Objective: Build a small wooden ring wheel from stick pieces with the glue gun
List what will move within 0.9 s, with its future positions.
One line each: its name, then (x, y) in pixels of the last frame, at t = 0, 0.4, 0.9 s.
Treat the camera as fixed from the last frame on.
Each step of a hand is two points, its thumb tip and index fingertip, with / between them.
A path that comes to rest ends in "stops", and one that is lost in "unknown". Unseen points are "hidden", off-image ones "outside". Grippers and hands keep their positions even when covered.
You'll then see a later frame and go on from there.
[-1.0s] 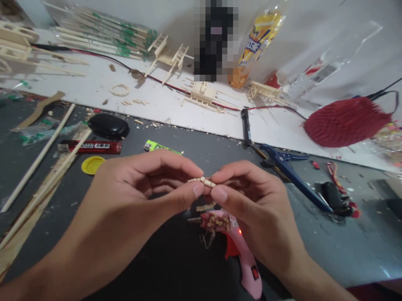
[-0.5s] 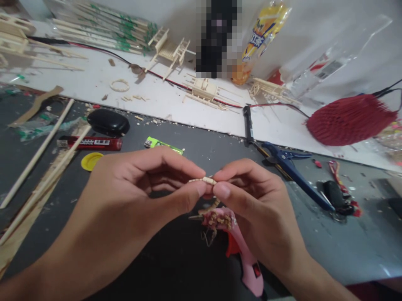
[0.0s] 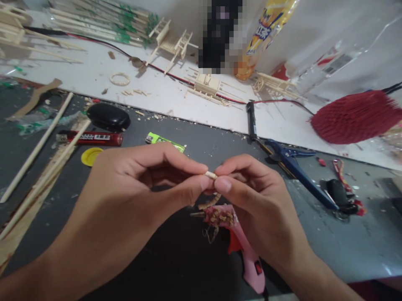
right hand: (208, 176)/(217, 180) (205, 176)/(217, 179) (199, 183)/(216, 178)

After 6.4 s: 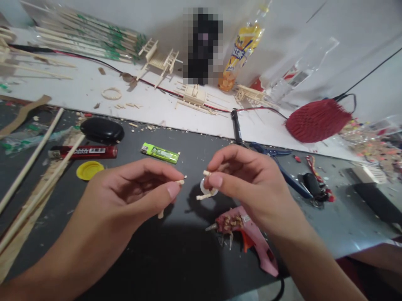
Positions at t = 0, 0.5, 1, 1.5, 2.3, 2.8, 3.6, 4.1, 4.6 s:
segmented wooden ring section: (170, 196) (181, 204) (183, 202) stops
curved wooden arc piece: (210, 187) (197, 204) (194, 202) (191, 201) stops
left hand: (187, 186)/(177, 182) (189, 191)/(182, 190) (187, 191)/(183, 191) (190, 189)/(184, 188) (190, 186)/(182, 185) (190, 188)/(181, 189) (186, 187)/(179, 186) stops
right hand: (197, 183)/(212, 174) (174, 204)/(195, 189) (174, 206)/(195, 185) (174, 202)/(193, 185) (175, 195)/(189, 184) (172, 199)/(188, 184) (175, 194)/(189, 187) (176, 192)/(190, 187) (173, 196)/(190, 187)

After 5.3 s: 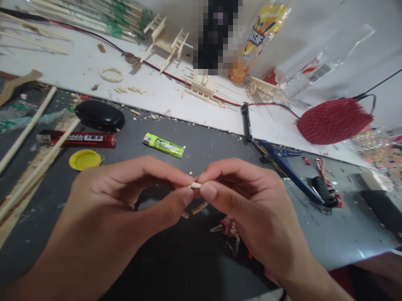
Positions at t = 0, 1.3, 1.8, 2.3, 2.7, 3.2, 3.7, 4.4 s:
segmented wooden ring section: (188, 199) (159, 211) (159, 211) (159, 211) (159, 211) (159, 211) (159, 211) (166, 243)
left hand: (198, 189)/(189, 187) (140, 111)/(152, 112) (130, 230)/(141, 193) (141, 227)/(151, 183) (145, 235)/(173, 211) (142, 234)/(147, 208) (150, 218)/(154, 203) (145, 252)/(165, 241)
right hand: (184, 190)/(201, 188) (212, 189)/(206, 202) (325, 228)/(309, 223) (278, 227)/(281, 241) (266, 221)/(270, 216) (263, 220)/(267, 218) (284, 228)/(294, 250) outside

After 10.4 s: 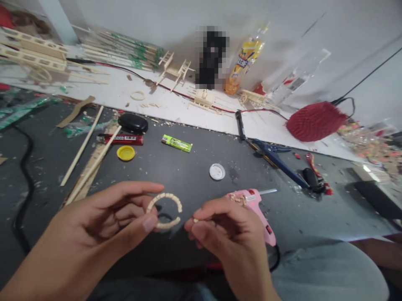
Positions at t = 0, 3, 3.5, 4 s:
segmented wooden ring section: hidden (161, 215) (145, 227) (150, 224)
tiny wooden stick segment: (195, 221) (170, 219) (152, 220) hidden
right hand: (179, 234)/(190, 225) (162, 216)/(156, 216) (144, 215)/(146, 222) (145, 211)/(147, 222)

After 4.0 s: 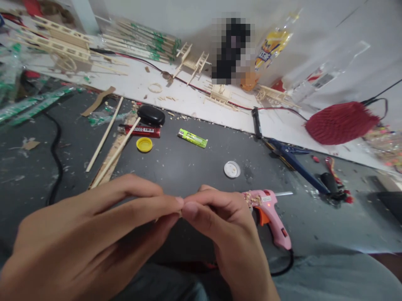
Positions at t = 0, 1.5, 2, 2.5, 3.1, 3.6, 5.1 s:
segmented wooden ring section: (176, 215) (168, 218) (172, 218) (173, 217) (174, 207) (175, 194) (184, 215)
left hand: (159, 213)/(183, 209) (170, 206)/(154, 215) (163, 210)/(165, 216) unknown
right hand: (174, 202)/(174, 213) (166, 226)/(173, 212) (171, 216)/(175, 208) (173, 220)/(175, 211) (177, 227)/(193, 194) (270, 215)/(272, 212) (269, 214)/(266, 217)

